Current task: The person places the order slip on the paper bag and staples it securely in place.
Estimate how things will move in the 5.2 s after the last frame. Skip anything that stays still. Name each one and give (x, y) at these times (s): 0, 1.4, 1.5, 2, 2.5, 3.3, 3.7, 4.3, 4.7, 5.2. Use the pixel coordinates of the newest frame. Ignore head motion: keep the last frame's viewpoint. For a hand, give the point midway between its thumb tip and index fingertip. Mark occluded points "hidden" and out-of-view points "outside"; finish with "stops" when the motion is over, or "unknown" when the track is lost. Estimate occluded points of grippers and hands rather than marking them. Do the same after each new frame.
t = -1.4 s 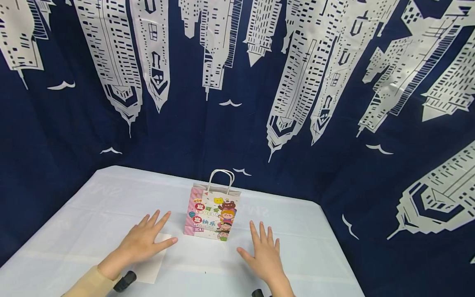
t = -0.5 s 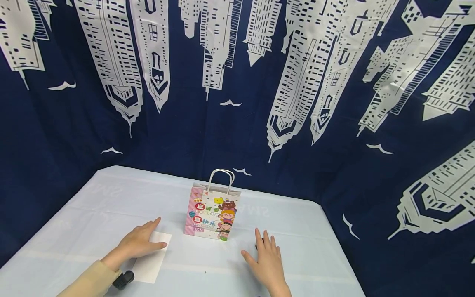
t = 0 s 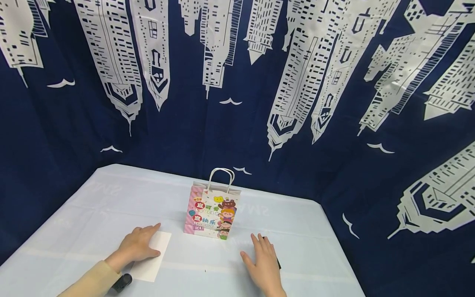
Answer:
white paper order slip: (150, 256) (151, 256) (153, 256) (169, 265) (175, 266) (186, 262) (190, 256) (199, 238) (205, 232) (209, 221)
left hand: (165, 239) (168, 239) (169, 239) (185, 244) (190, 247) (199, 245) (203, 240) (203, 224) (206, 217) (209, 209)
right hand: (252, 243) (229, 251) (228, 252) (221, 253) (216, 253) (208, 245) (211, 241) (218, 230) (223, 222) (226, 214)

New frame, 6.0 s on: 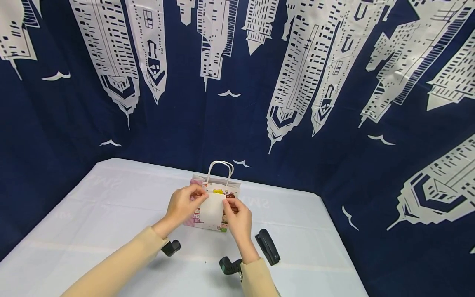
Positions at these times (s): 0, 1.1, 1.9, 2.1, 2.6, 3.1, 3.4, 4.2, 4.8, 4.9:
left hand: (212, 195) (210, 189) (208, 181) (212, 177) (214, 181) stops
right hand: (230, 201) (230, 195) (230, 194) stops

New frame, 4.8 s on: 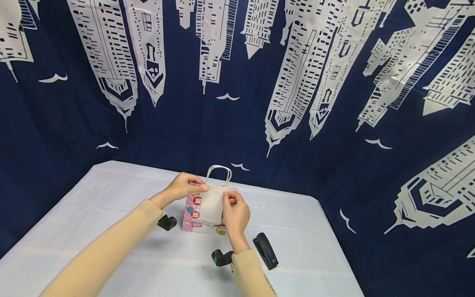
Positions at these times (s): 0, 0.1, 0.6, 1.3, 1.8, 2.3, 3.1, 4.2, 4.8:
right hand: (231, 194) (230, 194) (230, 194) (230, 195) (231, 195) (232, 196) (260, 215) (272, 251) (275, 247)

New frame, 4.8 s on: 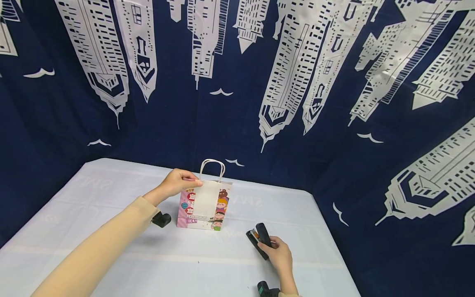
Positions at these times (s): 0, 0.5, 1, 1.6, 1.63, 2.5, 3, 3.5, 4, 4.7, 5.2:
black stapler: (260, 241) (260, 241) (260, 241) (258, 239) (258, 239) (258, 229) (253, 223) (250, 212) (247, 204) (233, 196) (228, 191)
right hand: (269, 241) (267, 241) (266, 242) (265, 243) (265, 242) (264, 228) (263, 220) (259, 213) (256, 205) (242, 197) (234, 192)

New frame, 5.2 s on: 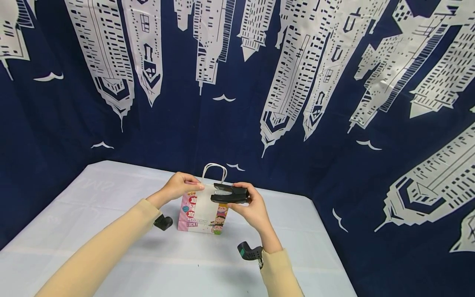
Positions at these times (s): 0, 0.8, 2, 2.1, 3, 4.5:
black stapler: (231, 194) (223, 190) (217, 186) (216, 185) (215, 180) (215, 176)
right hand: (236, 195) (228, 191) (222, 184) (222, 183) (219, 176) (219, 170)

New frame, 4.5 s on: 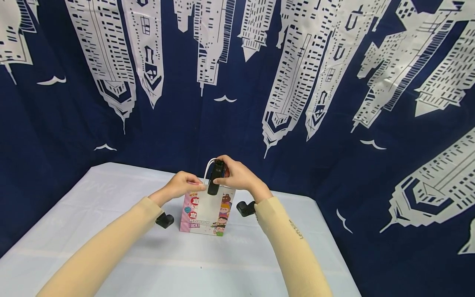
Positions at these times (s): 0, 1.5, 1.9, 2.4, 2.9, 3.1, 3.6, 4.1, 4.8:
left hand: (209, 188) (208, 188) (209, 188) (218, 188) stops
right hand: (220, 171) (219, 171) (220, 172) (219, 171) (219, 173) (220, 174) (222, 182) (218, 187) (218, 187)

